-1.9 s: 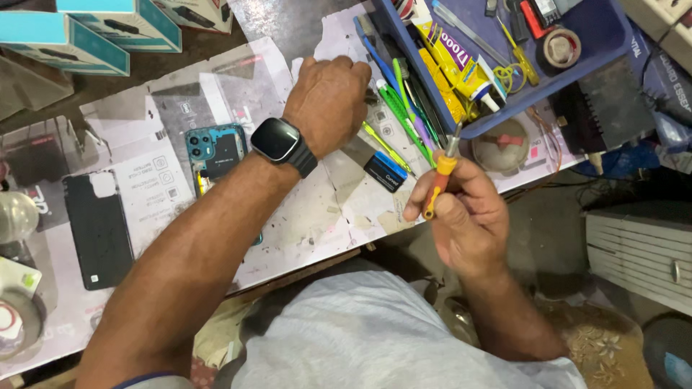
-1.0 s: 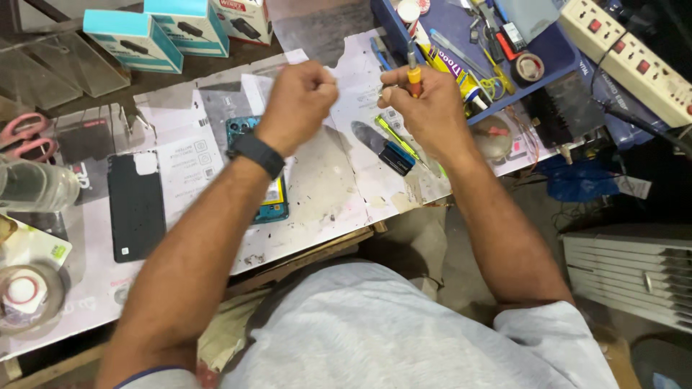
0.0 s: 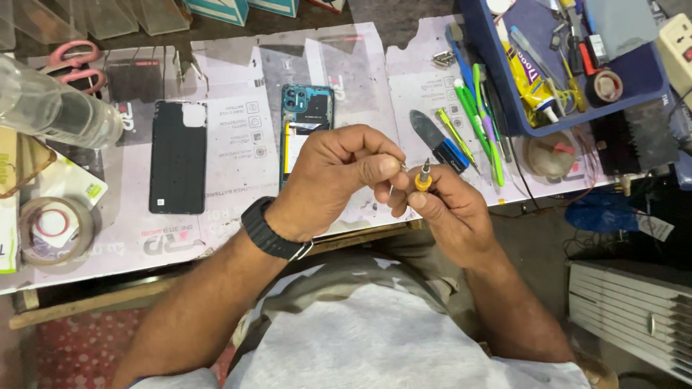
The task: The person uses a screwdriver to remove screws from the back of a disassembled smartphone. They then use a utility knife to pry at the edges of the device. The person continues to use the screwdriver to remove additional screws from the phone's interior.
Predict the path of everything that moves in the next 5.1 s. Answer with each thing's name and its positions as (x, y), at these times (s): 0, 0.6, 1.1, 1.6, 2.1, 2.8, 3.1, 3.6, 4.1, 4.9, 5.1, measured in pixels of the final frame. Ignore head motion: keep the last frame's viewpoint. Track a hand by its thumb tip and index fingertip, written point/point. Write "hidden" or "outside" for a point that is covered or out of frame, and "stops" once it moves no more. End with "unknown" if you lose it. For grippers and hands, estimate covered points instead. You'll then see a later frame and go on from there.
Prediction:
yellow and red screwdriver: (423, 183) (409, 186) (400, 180) (357, 213) (350, 107) (341, 109) (339, 113) (319, 124) (326, 129) (370, 108) (384, 108)
single small metal screwdriver bit: (398, 173) (396, 172) (358, 179) (322, 197) (308, 122) (307, 120) (307, 121) (295, 119) (298, 122) (335, 129) (349, 133)
left hand: (389, 161)/(396, 164) (380, 163)/(389, 170) (352, 184)/(353, 189) (321, 205)/(316, 209) (283, 169)/(275, 150) (258, 163)/(263, 146) (261, 167)/(266, 148) (261, 167)/(266, 150) (262, 167)/(263, 156) (263, 161)/(272, 144) (303, 151)/(299, 131)
right hand: (417, 198)/(401, 186) (408, 203)/(392, 192) (367, 188)/(366, 176) (336, 210)/(324, 192) (323, 128)/(319, 117) (320, 122)/(317, 113) (318, 123)/(315, 113) (304, 121)/(297, 110) (308, 124)/(302, 115) (341, 130)/(343, 120) (356, 131)/(359, 121)

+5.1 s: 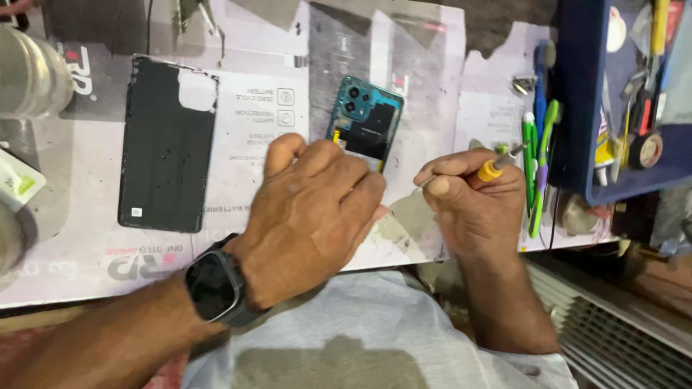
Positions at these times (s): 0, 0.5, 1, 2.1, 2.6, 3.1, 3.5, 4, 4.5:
yellow and red screwdriver: (488, 173) (500, 199) (539, 83) (556, 251) (555, 254) (549, 243) (541, 228) (511, 280) (497, 275)
bunch of metal screwdriver bits: (523, 84) (523, 84) hidden (459, 222) (458, 221) (454, 211) (453, 199) (439, 290) (431, 288)
single small metal screwdriver bit: (426, 183) (459, 201) hidden hidden hidden hidden hidden hidden hidden
left hand: (379, 213)/(380, 185) (452, 214)/(457, 210) (472, 244)/(477, 236) (500, 269)/(493, 257) (500, 263)/(494, 258) (493, 252)/(486, 251) (506, 244)/(497, 242) (546, 269)/(547, 263) (520, 249)/(515, 251)
right hand: (436, 184)/(445, 173) (455, 204)/(459, 200) (552, 90)/(551, 79) (498, 258)/(515, 235) (493, 261)/(515, 234) (486, 252)/(502, 228) (482, 237)/(499, 215) (499, 325)/(469, 306) (491, 315)/(466, 306)

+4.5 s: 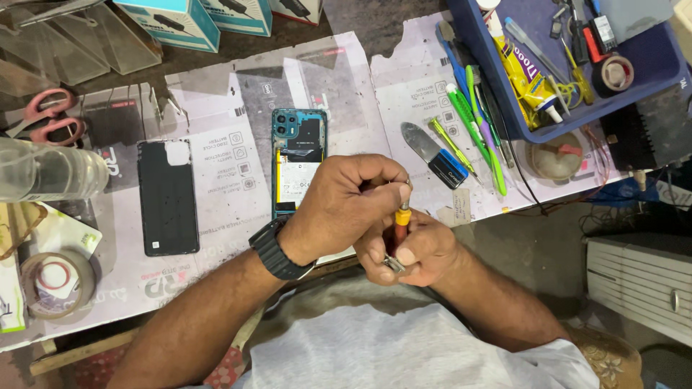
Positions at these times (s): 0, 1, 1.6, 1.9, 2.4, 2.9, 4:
yellow and red screwdriver: (402, 220) (401, 219) (399, 219) (457, 220) (534, 194) (496, 183) (402, 131)
bunch of metal screwdriver bits: (394, 263) (370, 251) (368, 248) (416, 247) (487, 211) (440, 194) hidden
left hand: (403, 190)/(407, 195) (400, 186)/(402, 186) (404, 181)/(397, 192) (365, 143)/(370, 156) (420, 217)/(424, 202) (421, 201)/(421, 179) (342, 160)/(336, 163)
right hand: (409, 257)/(384, 255) (378, 250)/(367, 241) (375, 253)/(368, 243) (423, 247)/(416, 232) (501, 210)/(492, 198) (448, 204)/(455, 182) (378, 148)/(385, 132)

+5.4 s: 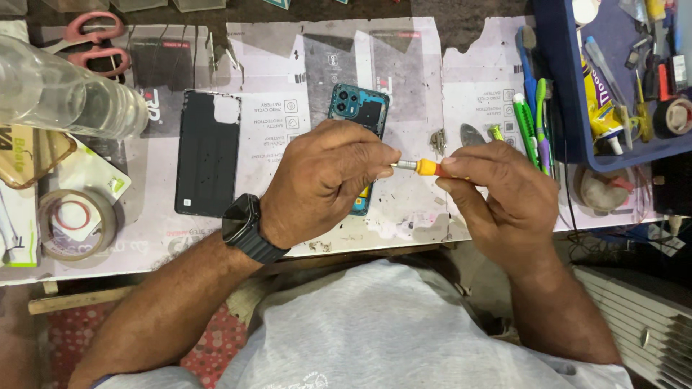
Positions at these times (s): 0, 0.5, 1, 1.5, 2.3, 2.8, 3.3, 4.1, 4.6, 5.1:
yellow and red screwdriver: (435, 169) (423, 178) (461, 156) (433, 126) (408, 125) (369, 131) (353, 133) (364, 127) stops
left hand: (387, 172)/(395, 157) (381, 187)/(389, 174) (336, 165)/(345, 133) (316, 148)/(327, 148) (317, 151)/(327, 152) (313, 151)/(325, 152) (310, 151)/(320, 155) (311, 154)/(319, 159) (312, 152)/(321, 155) (315, 147)/(323, 152)
right hand: (438, 178)/(451, 164) (434, 186)/(438, 177) (477, 148)/(509, 123) (435, 128)/(476, 99) (411, 136)/(450, 105) (372, 160)/(377, 129) (364, 165)/(370, 137) (371, 156)/(384, 115) (376, 121)/(380, 94) (371, 144)/(364, 112)

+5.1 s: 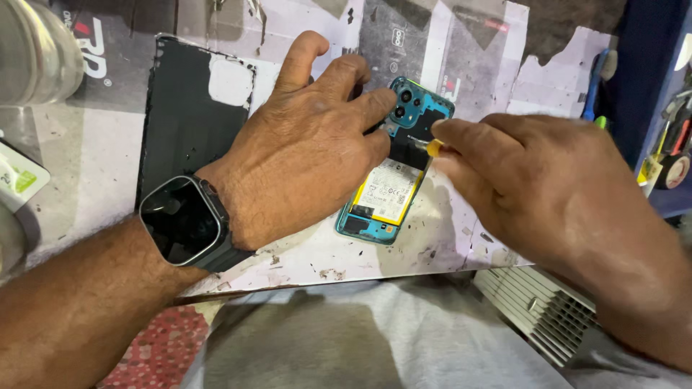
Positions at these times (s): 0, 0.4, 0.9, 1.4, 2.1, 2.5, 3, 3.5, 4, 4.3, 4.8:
yellow and red screwdriver: (437, 148) (444, 144) (443, 148) (442, 146) (439, 148) (453, 148) (448, 150) (471, 155) (469, 171) (457, 160) (471, 149)
left hand: (357, 150)/(362, 155) (358, 151)/(364, 154) (360, 151)/(368, 151) (361, 150)/(368, 152) (360, 154)/(366, 156) (362, 153)/(366, 156) (359, 150)/(369, 149) (363, 150)/(370, 147) (384, 151)/(379, 152) (371, 145)/(371, 147) (196, 141)/(193, 148)
right hand: (441, 167)/(444, 125) (453, 143)/(451, 114) (444, 161)/(459, 120) (444, 183)/(454, 139) (459, 167)/(453, 141) (454, 157)/(482, 149) (478, 176)/(461, 148) (488, 175)/(481, 166) (467, 177)/(479, 167) (456, 166)/(471, 158) (475, 160)/(487, 152)

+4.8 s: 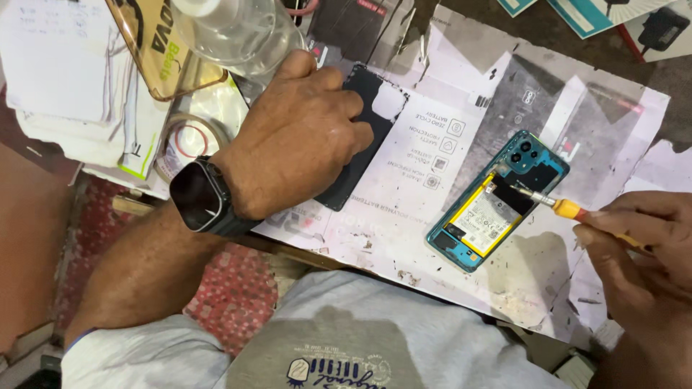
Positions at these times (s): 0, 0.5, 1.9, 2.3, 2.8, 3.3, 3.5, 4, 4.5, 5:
yellow and red screwdriver: (584, 216) (594, 214) (591, 189) (615, 190) (617, 187) (624, 194) (625, 194) (637, 195) (573, 212) (633, 220)
left hand: (350, 143)/(344, 147) (377, 170)/(364, 176) (455, 208)/(449, 205) (448, 204)/(456, 197) (452, 206)/(465, 194) (450, 210)/(469, 193) (450, 210)/(467, 194) (451, 210)/(468, 194) (489, 190)/(490, 173) (361, 158)/(353, 162)
right hand: (585, 228)/(603, 224) (598, 224)/(624, 218) (587, 194)/(613, 187) (610, 197)/(641, 191) (620, 199)/(645, 189) (625, 211)/(648, 194) (627, 209)/(651, 195) (634, 211)/(662, 198) (573, 216)/(608, 209) (589, 239)/(613, 230)

